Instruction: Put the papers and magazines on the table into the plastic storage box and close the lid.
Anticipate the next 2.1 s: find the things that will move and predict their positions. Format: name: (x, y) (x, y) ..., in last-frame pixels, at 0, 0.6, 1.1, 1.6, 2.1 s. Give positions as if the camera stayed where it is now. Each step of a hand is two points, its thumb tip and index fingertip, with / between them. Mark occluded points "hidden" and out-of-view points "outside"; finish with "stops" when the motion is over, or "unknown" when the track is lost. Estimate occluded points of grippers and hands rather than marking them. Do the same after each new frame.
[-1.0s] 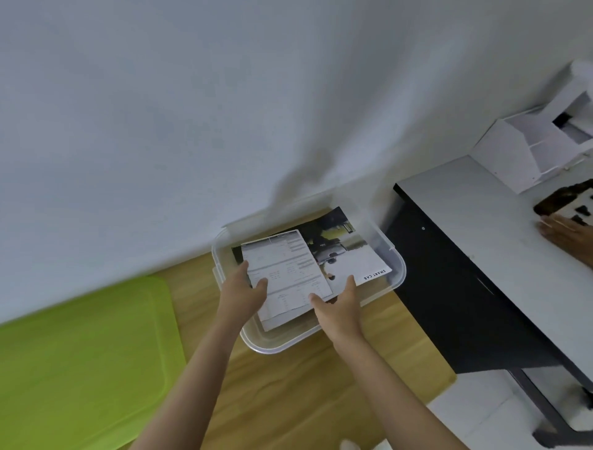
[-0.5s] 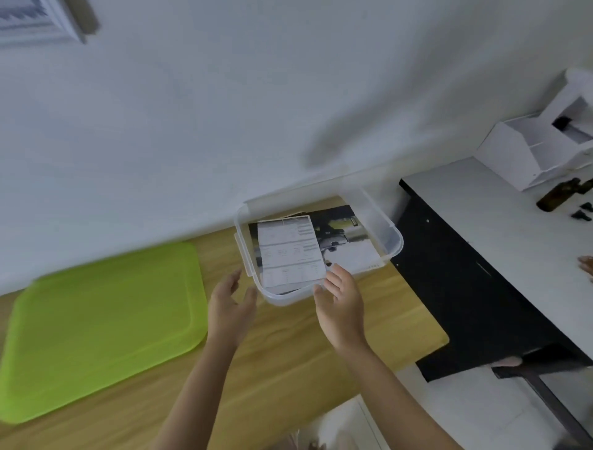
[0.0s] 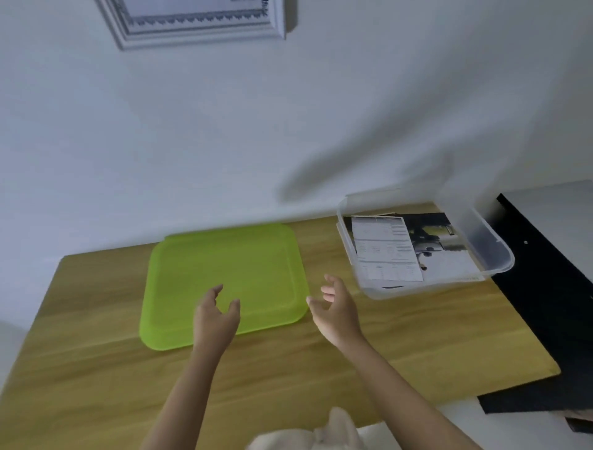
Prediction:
green plastic lid: (225, 283) (229, 282) (288, 232) (404, 228) (413, 232)
left hand: (237, 301)/(220, 286) (168, 305)/(150, 295) (218, 272)/(200, 247) (349, 253)/(327, 231) (367, 251)/(343, 235)
right hand: (308, 298)/(324, 274) (262, 322)/(308, 266) (347, 283)/(376, 207) (475, 271)/(496, 204) (483, 264)/(489, 211)

